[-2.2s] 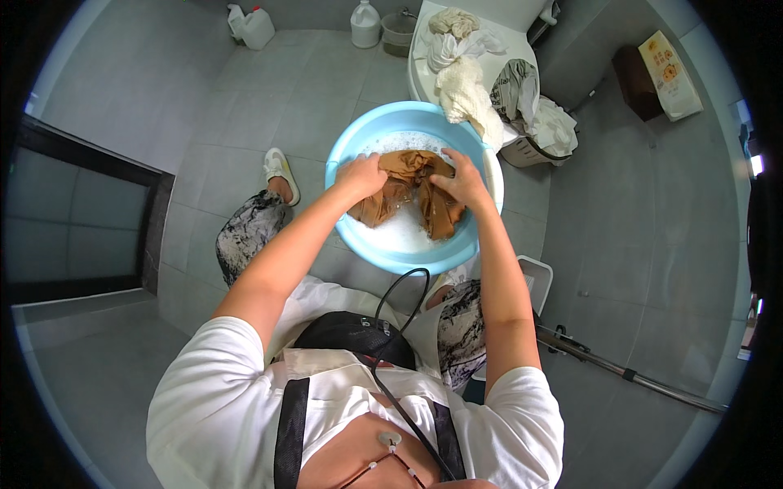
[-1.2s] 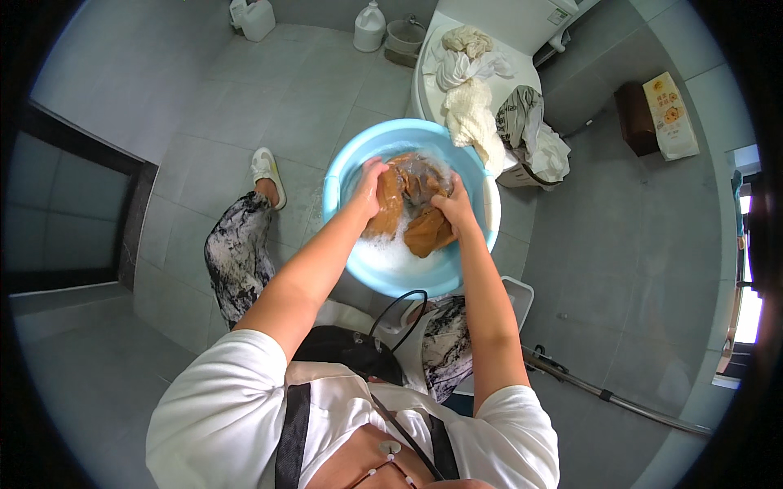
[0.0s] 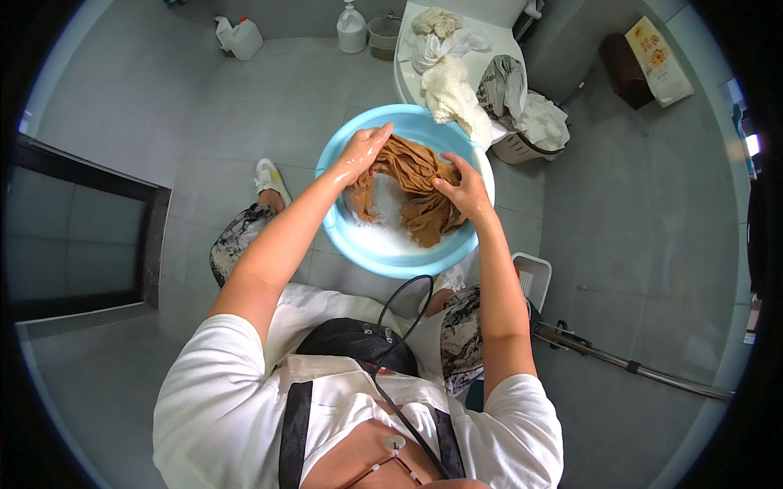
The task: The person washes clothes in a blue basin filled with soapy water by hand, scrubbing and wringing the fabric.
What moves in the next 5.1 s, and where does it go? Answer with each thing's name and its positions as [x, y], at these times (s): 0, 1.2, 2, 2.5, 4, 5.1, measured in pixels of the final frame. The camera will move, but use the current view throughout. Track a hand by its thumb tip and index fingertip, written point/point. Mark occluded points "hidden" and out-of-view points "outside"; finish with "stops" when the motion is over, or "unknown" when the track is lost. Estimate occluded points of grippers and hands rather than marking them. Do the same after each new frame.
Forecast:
brown garment with striped trim: [410, 183] [416, 211] [408, 192] [423, 198] [411, 194] [408, 222]
left hand: [391, 130]/[393, 145] [395, 181]/[395, 168] [406, 141]/[418, 158] [413, 162]/[417, 174] [404, 206]/[405, 180] [387, 209]/[388, 210]
right hand: [439, 176]/[443, 167] [426, 193]/[429, 184] [395, 211]/[397, 202] [448, 154]/[446, 158] [432, 167]/[417, 167] [421, 213]/[420, 196]

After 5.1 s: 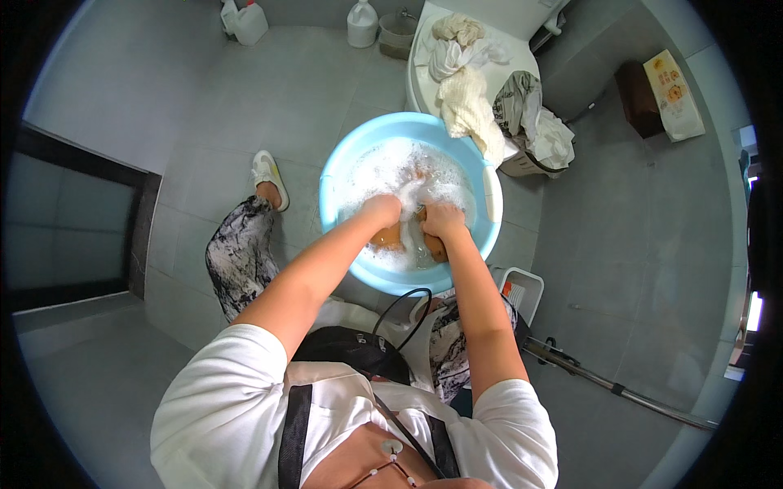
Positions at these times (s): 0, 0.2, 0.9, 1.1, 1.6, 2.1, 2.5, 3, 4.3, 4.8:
brown garment with striped trim: [410, 229] [411, 230] [422, 200] [426, 199] [423, 198] [431, 204] [421, 203] [423, 213] [431, 194] [415, 192]
left hand: [390, 214]/[390, 214] [404, 186]/[399, 180] [387, 152]/[419, 157] [393, 142]/[423, 150] [418, 157]/[426, 163] [403, 150]/[423, 160] [401, 155]/[418, 162] [425, 177]/[431, 172] [410, 145]/[406, 135] [391, 225]/[392, 210]
right hand: [424, 221]/[424, 204] [434, 208]/[430, 201] [462, 206]/[449, 174] [454, 194]/[459, 165] [419, 190]/[437, 173] [481, 172]/[452, 162] [462, 175]/[445, 172] [428, 191]/[435, 172] [498, 169]/[493, 163] [450, 220]/[453, 202]

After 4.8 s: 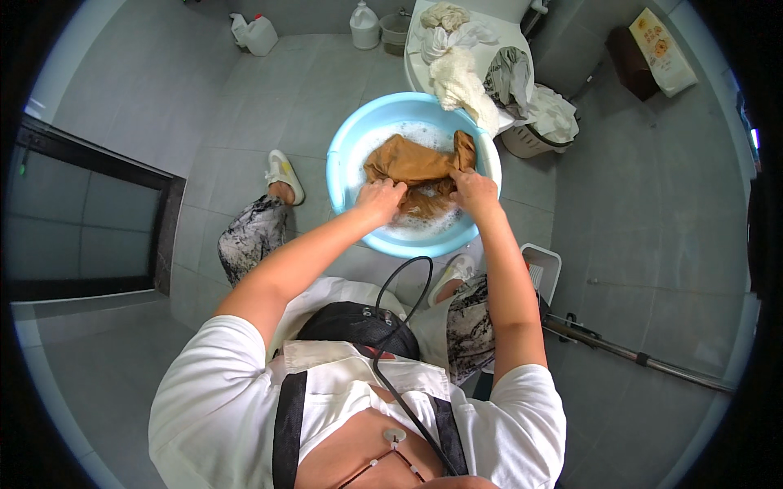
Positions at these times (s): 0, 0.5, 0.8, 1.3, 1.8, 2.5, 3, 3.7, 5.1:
brown garment with striped trim: [418, 171] [408, 163] [409, 166] [395, 165] [406, 156] [395, 172] [402, 169] [406, 178] [414, 174]
left hand: [397, 205]/[397, 190] [373, 113]/[386, 99] [380, 121]/[375, 111] [343, 119]/[372, 125] [355, 92]/[389, 97] [339, 124]/[372, 125] [381, 132]/[387, 126] [388, 163]/[401, 158] [384, 139]/[399, 136]
right hand: [455, 196]/[457, 179] [453, 177]/[455, 175] [444, 178]/[448, 170] [434, 175]/[425, 166] [469, 158]/[459, 156] [439, 204]/[436, 188] [444, 161]/[437, 155] [431, 175]/[437, 154] [469, 144]/[465, 139]

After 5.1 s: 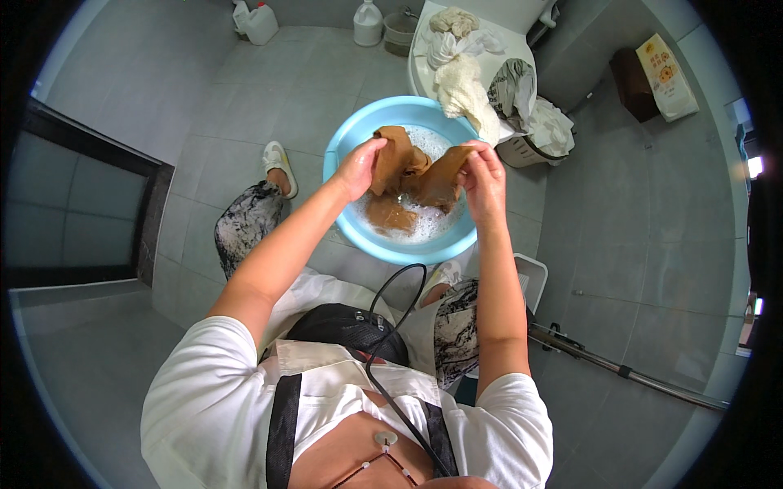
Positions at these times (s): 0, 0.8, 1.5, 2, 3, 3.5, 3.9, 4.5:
brown garment with striped trim: [412, 178] [413, 179] [425, 187] [419, 193] [412, 194] [416, 201] [416, 195] [410, 203]
left hand: [384, 141]/[399, 139] [437, 144]/[453, 147] [405, 145]/[416, 156] [396, 214]/[393, 226] [398, 143]/[421, 154] [410, 146]/[420, 159] [420, 165]/[415, 170] [393, 160]/[399, 163]
right hand: [470, 154]/[466, 148] [418, 210]/[419, 166] [457, 160]/[450, 150] [429, 167]/[428, 163] [423, 175]/[423, 155] [445, 158]/[447, 158] [433, 166]/[446, 169] [445, 164]/[441, 163]

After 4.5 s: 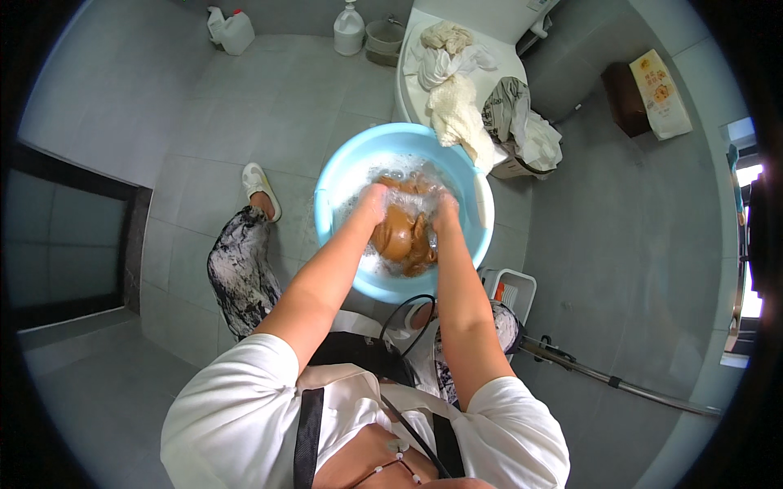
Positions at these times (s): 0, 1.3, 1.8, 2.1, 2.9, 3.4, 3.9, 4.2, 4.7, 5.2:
brown garment with striped trim: [404, 226] [411, 211] [404, 222] [401, 237] [401, 221] [409, 213] [402, 232] [404, 234] [410, 218] [412, 221]
left hand: [387, 183]/[393, 186] [390, 162]/[390, 165] [398, 195]/[389, 198] [390, 186]/[387, 176] [415, 176]/[423, 185] [402, 172]/[400, 171] [395, 206]/[396, 196] [393, 197]/[391, 191] [401, 173]/[404, 178] [410, 187]/[411, 197]
right hand: [438, 186]/[434, 184] [458, 187]/[453, 186] [427, 204]/[432, 208] [434, 199]/[433, 199] [422, 184]/[427, 191] [443, 187]/[449, 186] [417, 212]/[427, 199] [435, 198]/[434, 200] [420, 200]/[429, 185] [444, 184]/[444, 186]

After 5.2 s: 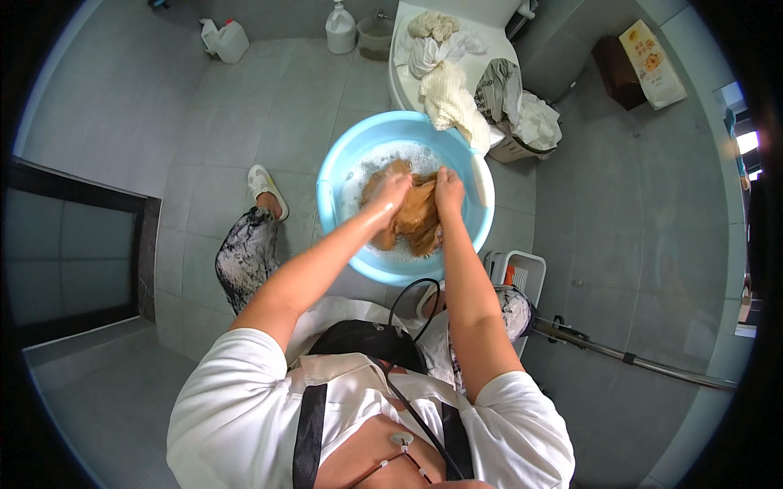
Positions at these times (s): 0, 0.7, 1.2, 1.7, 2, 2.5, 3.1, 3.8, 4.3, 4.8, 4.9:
brown garment with striped trim: [412, 208] [402, 226] [416, 192] [423, 190] [411, 193] [400, 225] [417, 210] [413, 206] [401, 215] [401, 226] [406, 227]
left hand: [407, 174]/[409, 184] [387, 187]/[386, 183] [400, 169]/[406, 168] [403, 160]/[407, 153] [388, 156]/[388, 158] [386, 177]/[389, 173] [404, 162]/[413, 169] [385, 166]/[394, 173] [388, 179]/[384, 179] [385, 180]/[385, 176] [390, 173]/[386, 173]
right hand: [441, 168]/[442, 171] [418, 204]/[427, 200] [447, 167]/[438, 160] [466, 164]/[461, 157] [448, 171]/[449, 170] [422, 189]/[431, 190] [400, 189]/[406, 183] [449, 164]/[441, 176] [415, 191]/[426, 182] [421, 196]/[424, 187] [430, 190]/[432, 184]

